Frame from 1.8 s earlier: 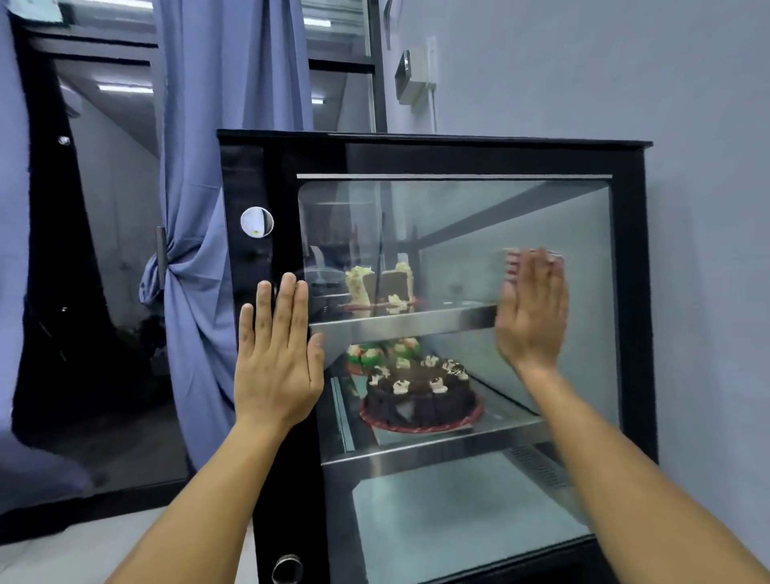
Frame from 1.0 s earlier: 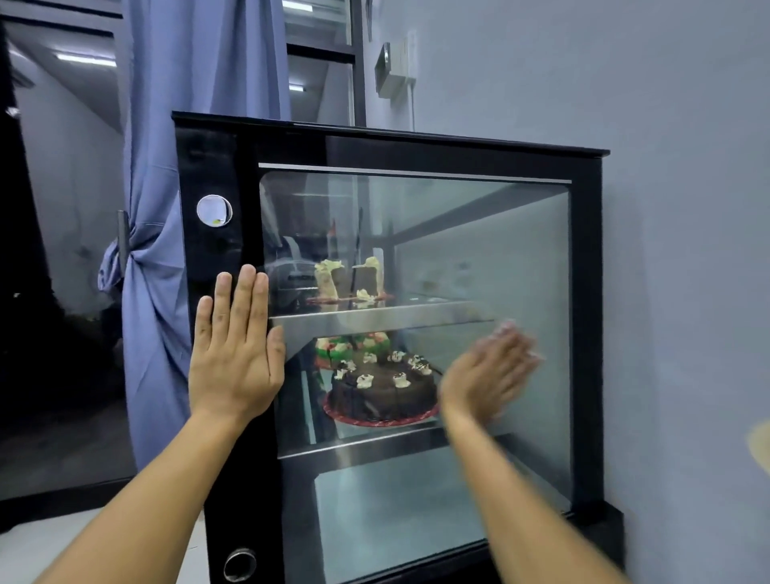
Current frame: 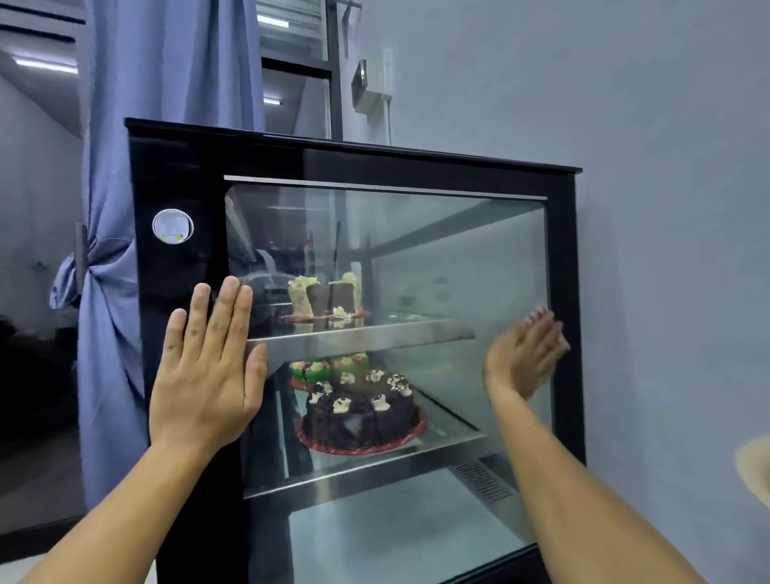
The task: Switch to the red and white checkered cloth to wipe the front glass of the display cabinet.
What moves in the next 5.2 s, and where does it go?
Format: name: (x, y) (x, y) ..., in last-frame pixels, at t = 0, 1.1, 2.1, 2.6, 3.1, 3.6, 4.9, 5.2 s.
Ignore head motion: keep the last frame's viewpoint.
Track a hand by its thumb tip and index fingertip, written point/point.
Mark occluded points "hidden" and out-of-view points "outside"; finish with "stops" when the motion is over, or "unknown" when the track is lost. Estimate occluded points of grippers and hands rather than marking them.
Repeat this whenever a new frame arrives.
red and white checkered cloth: (537, 334) (506, 302) (292, 362) (235, 411) (240, 438) (276, 390) (355, 368) (466, 416)
left hand: (256, 347)/(232, 289) (255, 348)/(231, 290) (216, 321)/(247, 275) (216, 320)/(243, 271) (216, 322)/(242, 272) (217, 320)/(241, 270) (229, 347)/(220, 292) (232, 383)/(217, 331)
right hand: (528, 323)/(553, 316) (485, 311)/(510, 281) (258, 391)/(266, 336) (211, 452)/(183, 406) (213, 485)/(187, 437) (244, 422)/(234, 373) (329, 391)/(327, 344) (447, 404)/(479, 394)

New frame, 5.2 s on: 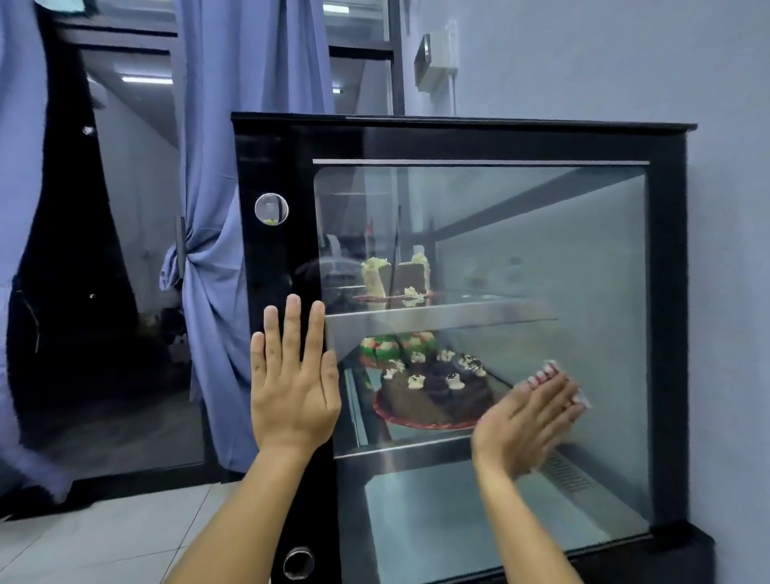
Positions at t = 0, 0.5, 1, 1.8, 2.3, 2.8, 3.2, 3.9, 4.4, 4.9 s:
red and white checkered cloth: (549, 399) (505, 323) (479, 354) (448, 354) (451, 362) (565, 318) (661, 275) (674, 386) (456, 393) (417, 400)
left hand: (322, 354)/(308, 307) (321, 357)/(307, 310) (332, 371)/(318, 323) (331, 377)/(317, 332) (330, 379)/(318, 332) (331, 381)/(317, 333) (335, 380)/(319, 332) (332, 380)/(319, 332) (333, 386)/(324, 334) (333, 320)/(350, 271)
right hand: (528, 385)/(562, 378) (478, 341)/(509, 306) (452, 350)/(485, 321) (434, 379)/(425, 337) (425, 391)/(419, 344) (535, 321)/(571, 295) (651, 273)/(671, 256) (672, 379)/(698, 378) (445, 427)/(441, 381) (382, 427)/(403, 382)

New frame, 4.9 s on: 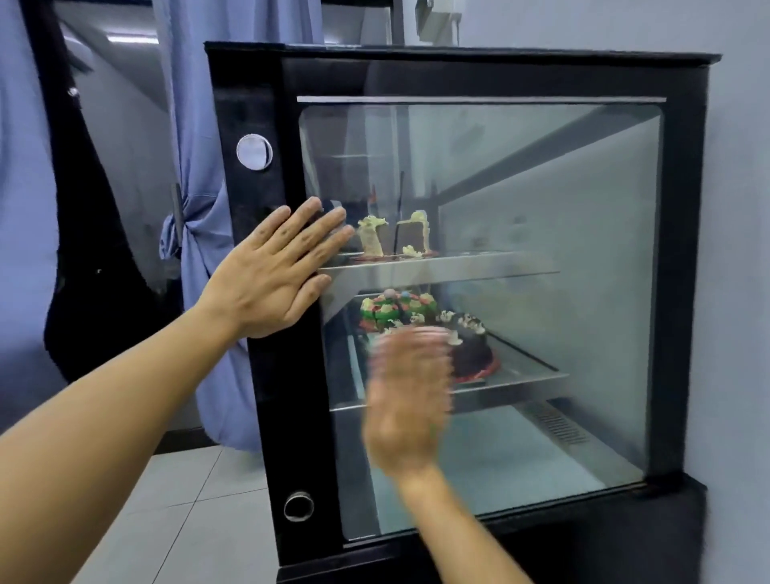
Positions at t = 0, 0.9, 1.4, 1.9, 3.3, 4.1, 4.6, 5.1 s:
red and white checkered cloth: (411, 353) (350, 362) (368, 413) (318, 467) (316, 477) (339, 473) (375, 415) (466, 391)
left hand: (324, 271)/(340, 220) (320, 269)/(338, 222) (301, 315)/(307, 267) (302, 316)/(307, 265) (301, 314)/(308, 266) (301, 315)/(305, 266) (316, 361)/(296, 313) (318, 386)/(299, 342)
right hand: (376, 380)/(397, 336) (326, 387)/(316, 344) (347, 442)/(327, 400) (300, 503)/(276, 466) (296, 525)/(272, 482) (317, 512)/(307, 463) (346, 446)/(337, 404) (431, 406)/(456, 370)

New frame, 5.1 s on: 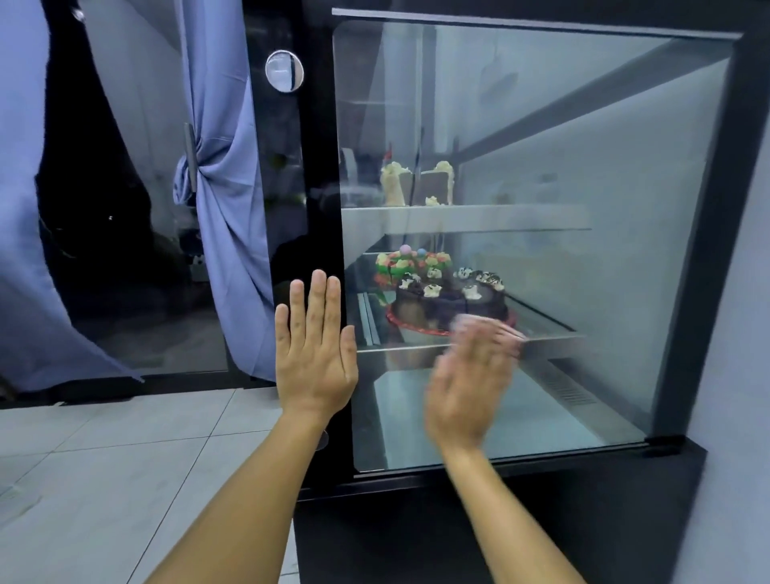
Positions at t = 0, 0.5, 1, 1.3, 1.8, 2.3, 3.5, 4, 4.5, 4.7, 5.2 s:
red and white checkered cloth: (485, 341) (668, 337) (633, 327) (494, 286) (578, 308) (705, 341) (636, 340) (681, 239) (556, 427) (669, 419) (607, 370)
left hand: (340, 325)/(322, 280) (338, 325)/(321, 281) (379, 319)/(355, 259) (421, 281)/(413, 229) stops
right hand: (449, 353)/(476, 320) (657, 323)/(690, 324) (618, 321)/(653, 306) (467, 309)/(474, 265) (538, 313)/(574, 286) (710, 329)/(737, 332) (628, 334)/(652, 311) (660, 240)/(681, 217) (553, 392)/(581, 422) (672, 404)/(675, 411) (584, 387)/(605, 350)

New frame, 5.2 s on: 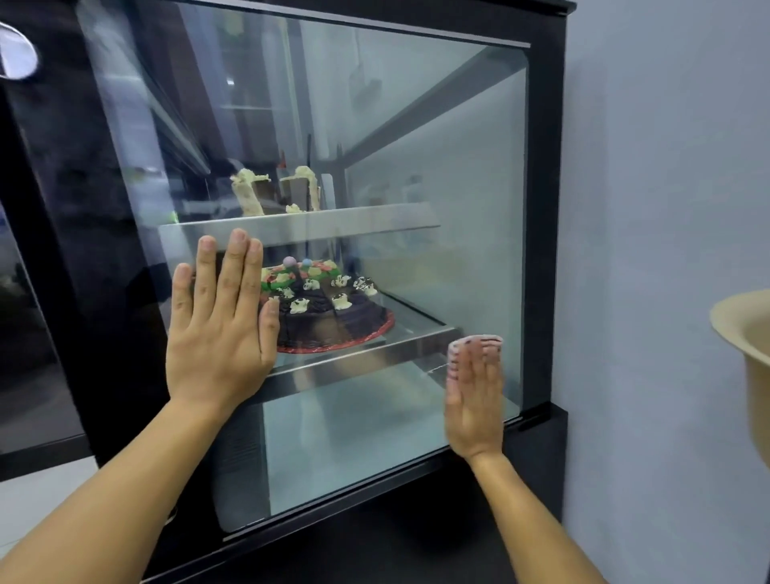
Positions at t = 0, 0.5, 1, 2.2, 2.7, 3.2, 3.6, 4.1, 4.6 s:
red and white checkered cloth: (474, 359) (292, 442) (436, 340) (196, 458) (419, 431) (373, 453) (193, 523) (454, 424) (228, 442)
left hand: (266, 298)/(243, 241) (264, 301)/(240, 244) (264, 300)/(242, 244) (157, 344)/(182, 290) (162, 346)/(188, 292) (156, 344)/(180, 289) (158, 344)/(182, 290) (162, 348)/(178, 289) (187, 356)/(179, 298)
right hand: (458, 378)/(470, 340) (277, 477)/(263, 433) (413, 346)/(437, 318) (168, 494)/(183, 436) (404, 420)/(442, 418) (352, 430)/(384, 429) (178, 491)/(224, 490) (437, 395)/(475, 413) (180, 472)/(231, 411)

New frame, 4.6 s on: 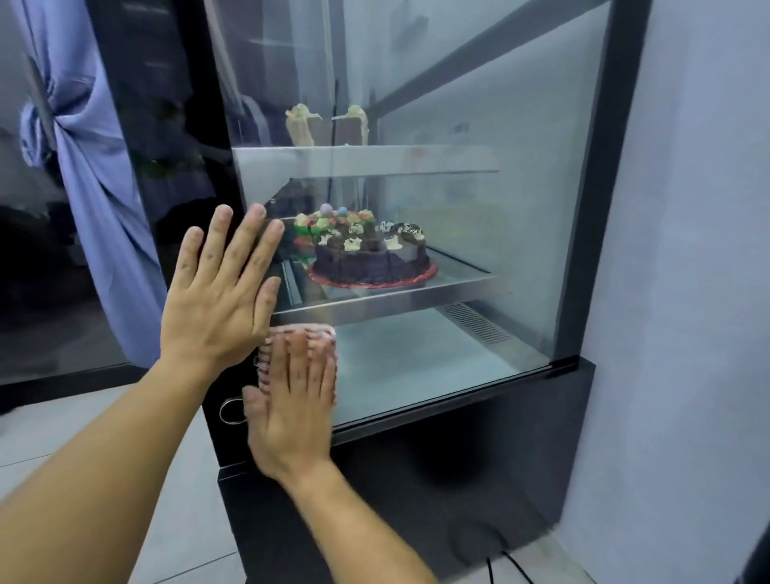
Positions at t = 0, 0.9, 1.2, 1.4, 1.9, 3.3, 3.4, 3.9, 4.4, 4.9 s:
red and white checkered cloth: (298, 356) (416, 263) (571, 311) (523, 326) (563, 328) (256, 320) (244, 306) hidden hidden outside
left hand: (268, 274)/(265, 219) (286, 273)/(275, 210) (356, 257)/(361, 202) (355, 259)/(360, 204) (356, 259)/(357, 205) (234, 276)/(239, 299) (215, 255)/(232, 272) outside unknown
right hand: (259, 377)/(301, 330) (400, 292)/(413, 248) (562, 305)/(587, 303) (509, 315)/(536, 315) (550, 333)/(559, 330) (304, 287)/(267, 301) (281, 295)/(269, 286) unknown

